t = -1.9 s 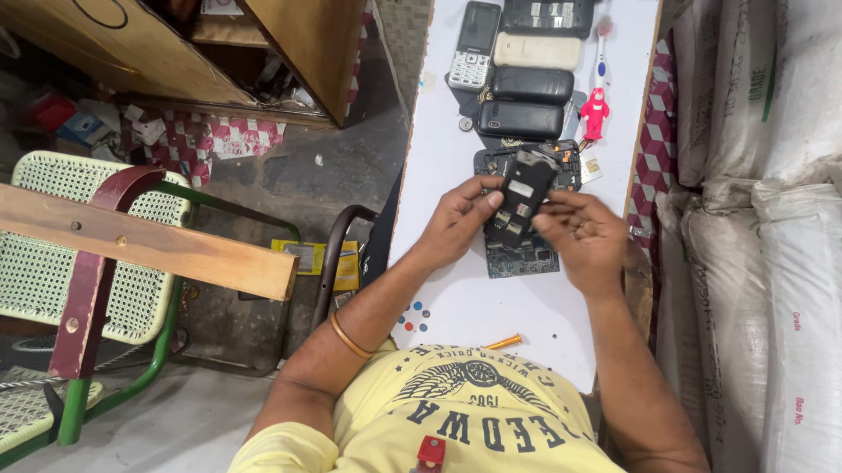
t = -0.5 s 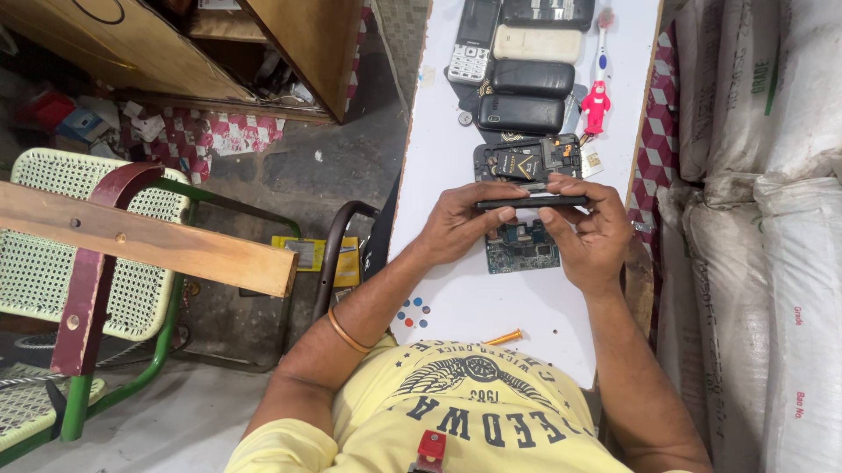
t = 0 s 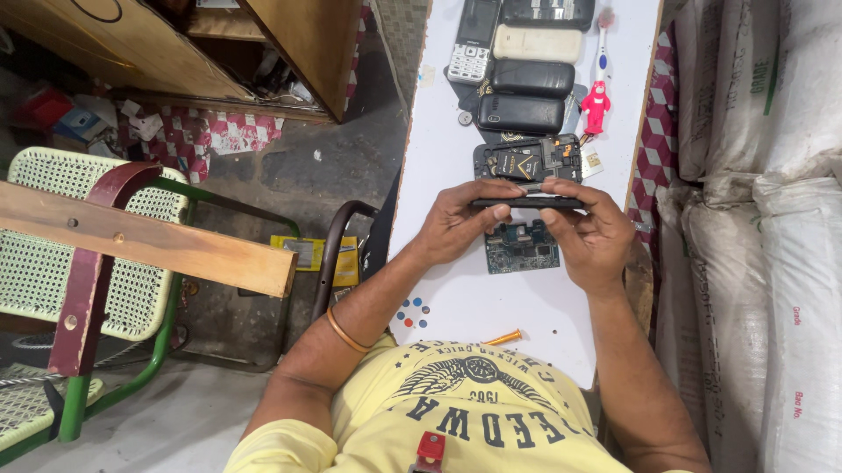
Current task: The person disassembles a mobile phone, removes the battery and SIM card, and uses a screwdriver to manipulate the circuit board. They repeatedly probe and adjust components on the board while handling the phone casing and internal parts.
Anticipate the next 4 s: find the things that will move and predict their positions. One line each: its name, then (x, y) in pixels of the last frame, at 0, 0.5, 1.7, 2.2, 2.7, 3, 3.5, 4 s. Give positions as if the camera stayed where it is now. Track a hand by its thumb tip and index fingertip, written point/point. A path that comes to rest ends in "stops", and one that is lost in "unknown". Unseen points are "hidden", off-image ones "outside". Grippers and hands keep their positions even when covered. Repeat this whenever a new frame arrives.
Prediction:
black keypad phone: (528, 201) (525, 204) (526, 212) (523, 212) (509, 195) (504, 203) (528, 189) (532, 190)
left hand: (503, 213)/(516, 196) (502, 209)/(515, 196) (514, 229)/(519, 204) (508, 222)/(518, 204) (483, 183)/(495, 180) (487, 176)/(493, 168) (505, 201)/(510, 171) (504, 201)/(509, 167)
right hand: (549, 213)/(561, 188) (552, 212)/(558, 195) (535, 225)/(549, 201) (533, 222)/(544, 203) (530, 226)/(559, 172) (517, 234)/(538, 182) (554, 212)/(575, 170) (553, 213)/(581, 164)

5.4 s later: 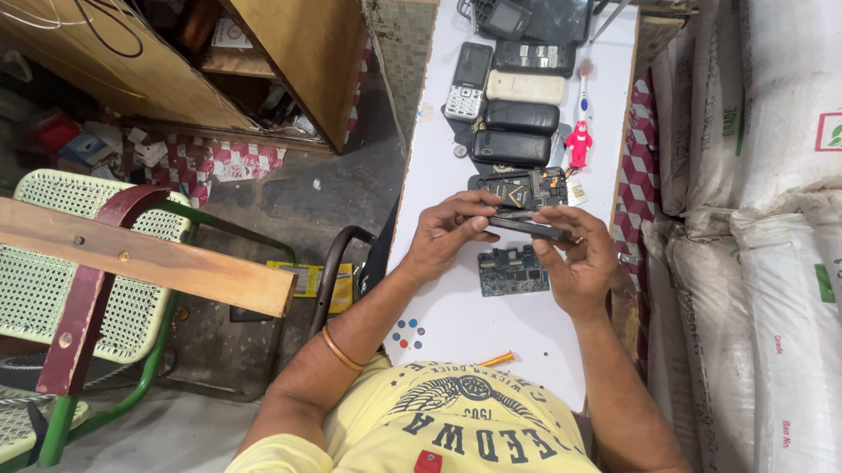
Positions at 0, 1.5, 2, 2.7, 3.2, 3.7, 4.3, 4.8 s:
black keypad phone: (521, 225) (569, 227) (597, 234) (611, 215) stops
black and gold phone battery: (510, 192) (510, 192) (510, 192) (510, 192) (510, 194) (513, 151) (513, 141) (513, 141)
right hand: (538, 243)/(559, 212) (569, 240)/(569, 193) (619, 234)/(595, 198) (651, 220)/(595, 192) (654, 215)/(597, 186) (649, 216)/(595, 187) (651, 216)/(597, 187) (651, 217)/(597, 194)

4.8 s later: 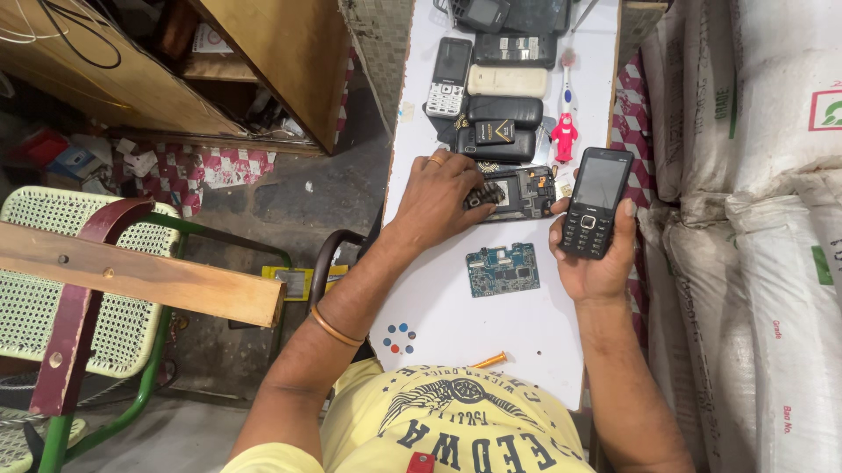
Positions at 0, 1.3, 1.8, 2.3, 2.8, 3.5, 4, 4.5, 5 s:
black keypad phone: (595, 204) (596, 205) (584, 201) (574, 197) (564, 193) (545, 199) (505, 217) (439, 179) (428, 190)
black rubber keypad: (484, 194) (496, 101) stops
left hand: (490, 210)/(475, 188) (499, 98)/(489, 82) (487, 193)/(486, 174) (482, 216)/(481, 202) (483, 217)/(481, 204) (481, 218)/(479, 198) (482, 220)/(474, 223) (405, 170)/(421, 164) (404, 171)/(422, 167)
right hand: (636, 203)/(582, 182) (634, 204)/(581, 178) (624, 204)/(575, 184) (607, 200)/(568, 177) (590, 204)/(556, 183) (530, 224)/(574, 181) (499, 244)/(542, 192) (576, 205)/(600, 176) (581, 203)/(592, 180)

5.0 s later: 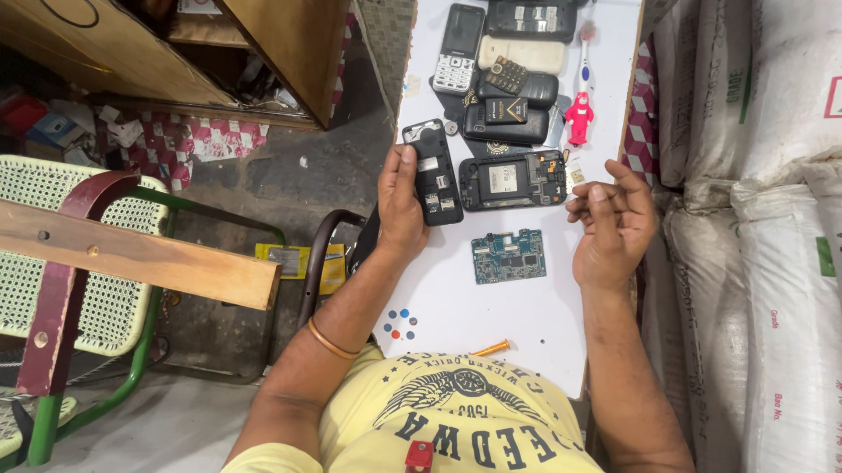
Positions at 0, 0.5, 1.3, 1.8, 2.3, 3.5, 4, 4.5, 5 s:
black keypad phone: (433, 172) (445, 160) (453, 213) (506, 171) stops
blue circuit board: (509, 256) (509, 256) (509, 256) (509, 256) (509, 256) (441, 195) stops
orange screwdriver: (489, 349) (489, 349) (489, 349) (489, 349) (489, 349) (473, 329) (516, 258) (515, 249) (506, 239)
left hand: (408, 151)/(428, 147) (445, 167)/(435, 138) (459, 214)/(457, 192) (515, 169)/(511, 147) (502, 294)/(494, 233) (418, 194)/(418, 162) (431, 202)/(418, 161) stops
right hand: (596, 190)/(609, 166) (591, 192)/(597, 171) (595, 193)/(612, 168) (619, 191)/(642, 159) (584, 199)/(587, 179) (487, 330)/(490, 322) (507, 261)/(510, 250) (498, 248)/(494, 234) (499, 243)/(494, 225)

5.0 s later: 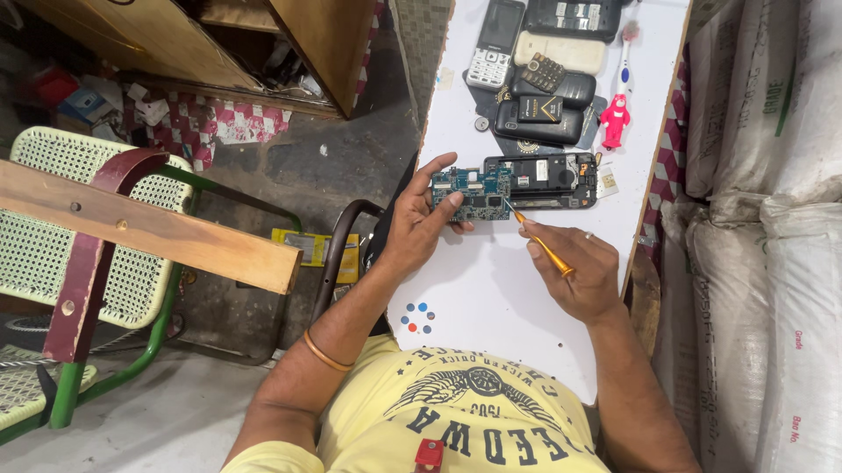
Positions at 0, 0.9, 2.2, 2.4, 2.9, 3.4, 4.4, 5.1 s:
blue circuit board: (471, 192) (470, 196) (477, 196) (484, 202) (468, 192) (472, 192) (483, 191) (492, 201)
left hand: (458, 196)/(455, 158) (457, 195)/(457, 162) (465, 201)/(464, 168) (471, 207)/(471, 176) (457, 196)/(452, 165) (460, 195)/(459, 157) (485, 228)/(466, 154) (489, 235)/(478, 168)
right hand: (530, 244)/(527, 225) (525, 247)/(522, 230) (524, 246)/(520, 231) (534, 240)/(530, 223) (547, 234)/(542, 218) (524, 244)/(518, 228) (533, 240)/(538, 227) (520, 247)/(519, 232)

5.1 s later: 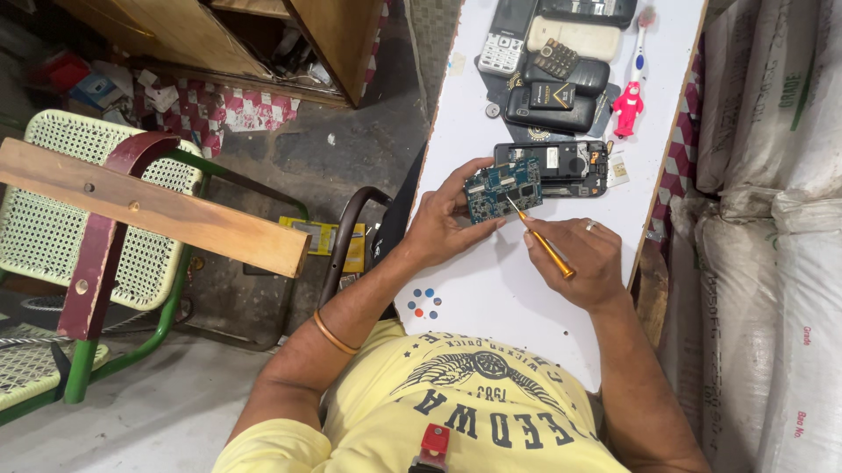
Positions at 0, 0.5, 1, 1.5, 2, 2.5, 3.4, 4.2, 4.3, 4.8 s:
blue circuit board: (503, 189) (501, 185) (499, 181) (510, 203) (519, 219) stops
orange screwdriver: (539, 236) (552, 231) (555, 237) (591, 208) (586, 208) (587, 208) (578, 219) stops
left hand: (498, 224)/(488, 157) (496, 222)/(485, 156) (495, 219)/(482, 154) (498, 242)/(498, 174) (498, 254)/(506, 184) (498, 245)/(497, 176) (479, 198)/(489, 184) stops
right hand: (530, 236)/(529, 220) (541, 229)/(543, 214) (545, 232)/(545, 219) (550, 228)/(574, 187) (534, 258)/(572, 188) (531, 251)/(574, 186) (522, 259)/(566, 198) stops

